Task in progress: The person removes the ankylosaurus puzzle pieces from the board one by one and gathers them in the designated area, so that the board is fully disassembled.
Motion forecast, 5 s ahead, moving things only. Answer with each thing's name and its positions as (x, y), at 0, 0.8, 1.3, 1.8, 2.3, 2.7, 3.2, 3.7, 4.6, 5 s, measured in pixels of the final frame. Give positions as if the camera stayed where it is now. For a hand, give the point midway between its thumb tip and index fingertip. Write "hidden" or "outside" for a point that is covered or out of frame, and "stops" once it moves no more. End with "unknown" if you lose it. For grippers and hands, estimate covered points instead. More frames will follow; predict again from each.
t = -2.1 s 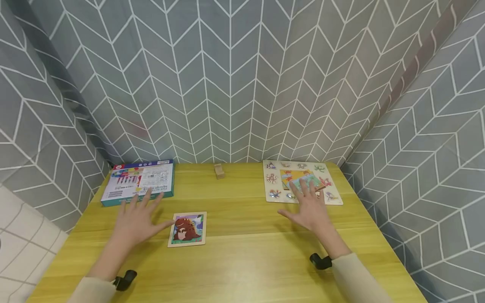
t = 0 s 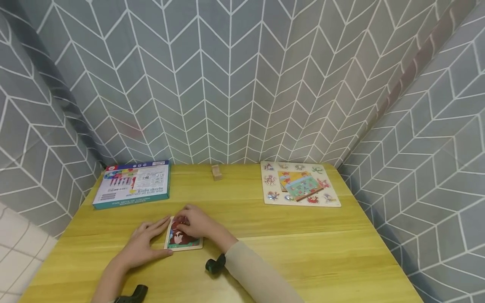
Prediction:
purple and red-brown corner puzzle piece: (177, 222) (176, 222) (177, 221) (177, 221) (177, 221) (177, 218) (218, 219) (220, 219) hidden hidden
right hand: (172, 225) (174, 223) (176, 222) (175, 221) (171, 223) (174, 218) (215, 219) (217, 219) (187, 215) (180, 219)

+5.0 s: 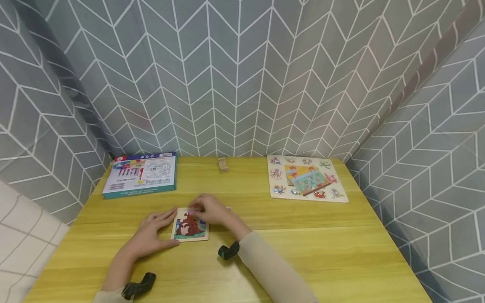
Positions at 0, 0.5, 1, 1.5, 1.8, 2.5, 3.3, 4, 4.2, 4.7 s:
lilac and brown edge puzzle piece: (192, 215) (191, 215) (192, 214) (192, 214) (192, 214) (194, 214) (236, 206) (238, 211) stops
right hand: (187, 212) (184, 217) (184, 218) (186, 214) (189, 214) (186, 215) (232, 207) (237, 211) stops

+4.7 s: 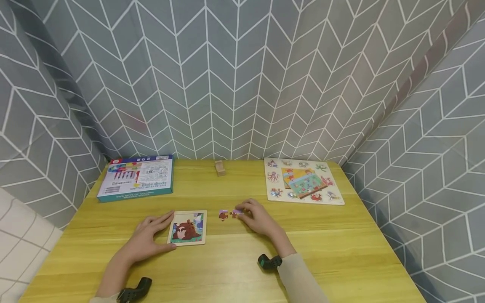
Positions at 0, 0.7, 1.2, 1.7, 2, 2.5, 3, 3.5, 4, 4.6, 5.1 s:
white and teal corner puzzle piece: (199, 218) (199, 218) (198, 219) (198, 219) (198, 217) (199, 218) (198, 216) (225, 209) (253, 214) stops
right hand: (234, 213) (201, 212) (190, 224) (190, 225) (192, 220) (195, 218) (195, 217) (223, 209) (252, 214) stops

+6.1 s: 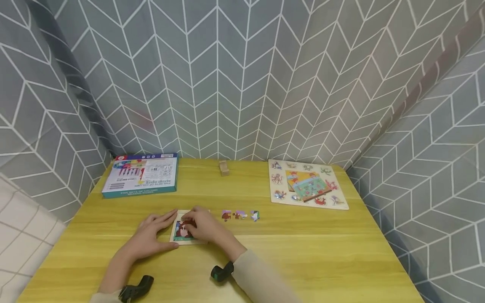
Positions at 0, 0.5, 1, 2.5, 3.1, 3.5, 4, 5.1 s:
blue and brown dinosaur-face puzzle piece: (181, 227) (181, 227) (181, 227) (182, 227) (181, 227) (182, 227) (199, 220) (224, 230)
right hand: (180, 225) (181, 225) (180, 227) (179, 229) (179, 229) (178, 229) (197, 221) (223, 231)

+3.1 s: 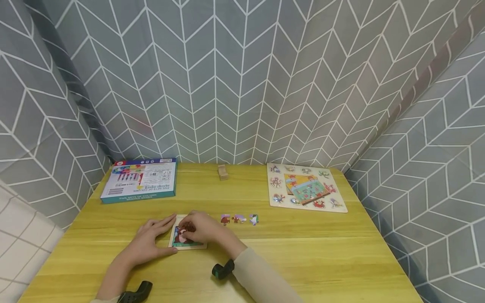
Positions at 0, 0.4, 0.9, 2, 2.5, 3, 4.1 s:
blue and brown dinosaur-face puzzle piece: (180, 231) (181, 231) (198, 223) (224, 234) (224, 235) (224, 234) hidden
right hand: (178, 233) (177, 233) (196, 225) (222, 235) (222, 236) (222, 237) (189, 232)

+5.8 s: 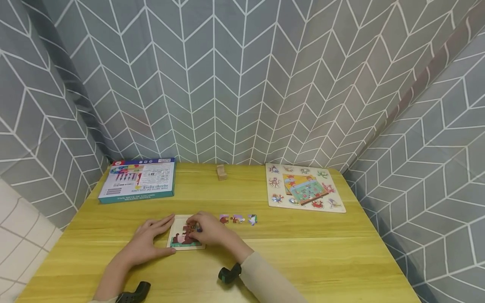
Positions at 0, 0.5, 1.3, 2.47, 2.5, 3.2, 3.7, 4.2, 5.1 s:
brown dinosaur-body puzzle piece: (189, 229) (190, 227) (239, 229) stops
right hand: (185, 230) (186, 228) (236, 228) (236, 235) (236, 235) (212, 223) (193, 228) (193, 229) (191, 232)

